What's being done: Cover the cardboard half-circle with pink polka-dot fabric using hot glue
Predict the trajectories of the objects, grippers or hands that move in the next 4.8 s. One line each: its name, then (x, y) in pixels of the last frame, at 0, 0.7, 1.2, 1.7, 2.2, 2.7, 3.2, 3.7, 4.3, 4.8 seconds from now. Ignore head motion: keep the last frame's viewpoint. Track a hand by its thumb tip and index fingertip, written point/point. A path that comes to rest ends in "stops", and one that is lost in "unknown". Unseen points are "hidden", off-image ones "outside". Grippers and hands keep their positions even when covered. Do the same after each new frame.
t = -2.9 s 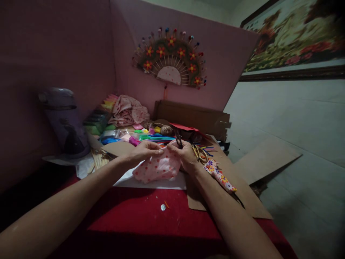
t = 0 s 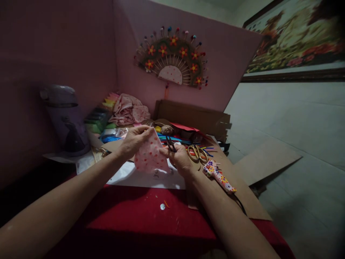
pink polka-dot fabric piece: (151, 155) (144, 148) (145, 150) (151, 156) (162, 150) (163, 151) (161, 153) (152, 142) (144, 132) (137, 129)
small black scissors: (171, 145) (169, 148) (167, 151) (173, 145) (184, 141) (184, 141) (181, 144) (172, 144) (169, 145) (165, 151)
left hand: (156, 129)/(154, 134) (143, 121)/(140, 125) (148, 124)/(144, 128) (162, 135)/(161, 140) (160, 136)/(171, 140) (163, 144)/(163, 143) (168, 146)/(166, 144) (158, 141)/(156, 138) (149, 131)/(147, 127) (142, 126)/(140, 125)
right hand: (159, 149)/(163, 155) (159, 155)/(163, 157) (161, 160)/(165, 161) (160, 149)/(162, 151) (172, 139)/(171, 140) (173, 139)/(171, 141) (170, 141)/(168, 142) (165, 142)/(163, 150) (160, 147)/(161, 152) (166, 140)/(162, 154)

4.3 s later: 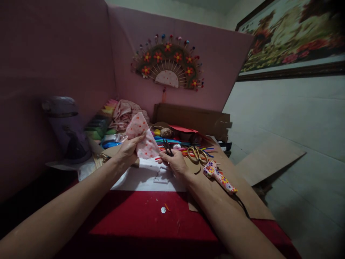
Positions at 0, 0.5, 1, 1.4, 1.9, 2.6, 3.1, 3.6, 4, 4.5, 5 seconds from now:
pink polka-dot fabric piece: (143, 137) (136, 134) (138, 134) (139, 133) (140, 134) (139, 133) (138, 134) (136, 134) stops
small black scissors: (168, 148) (164, 154) (163, 155) (163, 156) (164, 155) (164, 154) (161, 156) (159, 157) stops
left hand: (148, 135)/(146, 132) (141, 130)/(139, 130) unknown
right hand: (159, 151)/(160, 155) (165, 143)/(161, 157) (162, 148)/(159, 161) (162, 147)/(159, 161) (164, 144)/(160, 158) (163, 144)/(160, 157) (161, 147)/(158, 160) stops

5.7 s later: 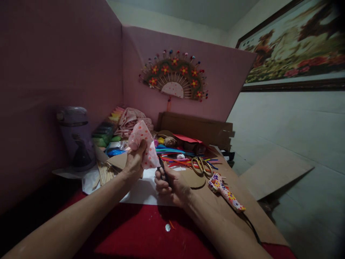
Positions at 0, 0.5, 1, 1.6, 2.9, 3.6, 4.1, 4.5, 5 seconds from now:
pink polka-dot fabric piece: (144, 145) (144, 145) (147, 147) (148, 146) (149, 148) (150, 148) (149, 148) (150, 148) (152, 150)
left hand: (149, 140)/(146, 142) (148, 140)/(147, 142) (151, 142)/(150, 144) (153, 143)/(150, 145) (154, 144)/(151, 147) (153, 145)/(150, 153) (153, 145)/(151, 149) (154, 144)/(151, 152) (154, 146)/(151, 155)

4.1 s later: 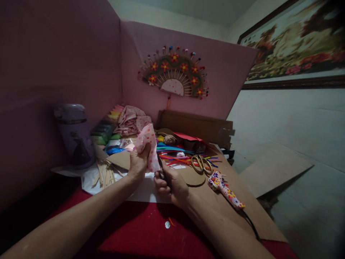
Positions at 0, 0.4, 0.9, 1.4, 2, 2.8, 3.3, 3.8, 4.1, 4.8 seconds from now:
pink polka-dot fabric piece: (148, 146) (149, 146) (151, 148) (153, 149) (154, 149) (155, 151) (156, 151) (157, 153) (157, 154) (158, 155)
small black scissors: (162, 169) (163, 168) (164, 167) (166, 167) (166, 166) (167, 165) (168, 165) stops
left hand: (152, 143)/(150, 147) (154, 142)/(150, 149) (153, 144)/(151, 153) (155, 145)/(151, 155) (155, 145)/(150, 155) (159, 147)/(156, 155) (159, 146)/(157, 153) (162, 148)/(161, 156) (162, 148)/(163, 158) (164, 150)/(164, 159)
right hand: (161, 159)/(157, 175) (164, 157)/(162, 174) (166, 157)/(164, 172) (168, 155)/(164, 171) (168, 155)/(167, 174) (169, 156)/(163, 169) (170, 156)/(166, 168) (171, 155)/(165, 168) stops

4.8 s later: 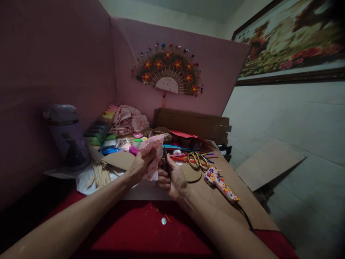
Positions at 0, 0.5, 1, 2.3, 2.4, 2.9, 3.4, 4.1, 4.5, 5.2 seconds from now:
pink polka-dot fabric piece: (153, 154) (153, 154) (153, 155) (152, 156) (151, 157) (151, 160) (151, 161) (151, 163) stops
left hand: (159, 149)/(159, 157) (159, 149)/(160, 157) (160, 150)/(160, 157) (156, 147)/(152, 147) (156, 146)/(153, 147) (158, 148)/(155, 148) (159, 150)/(154, 150) (161, 155)/(158, 154) stops

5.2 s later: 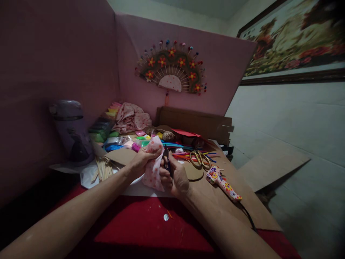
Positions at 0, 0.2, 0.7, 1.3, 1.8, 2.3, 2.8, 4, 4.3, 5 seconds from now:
left hand: (164, 153)/(161, 152) (164, 153)/(162, 153) (165, 157)/(162, 153) (159, 144)/(158, 147) (161, 148)/(159, 149) (163, 151)/(160, 150) (163, 148)/(160, 152) stops

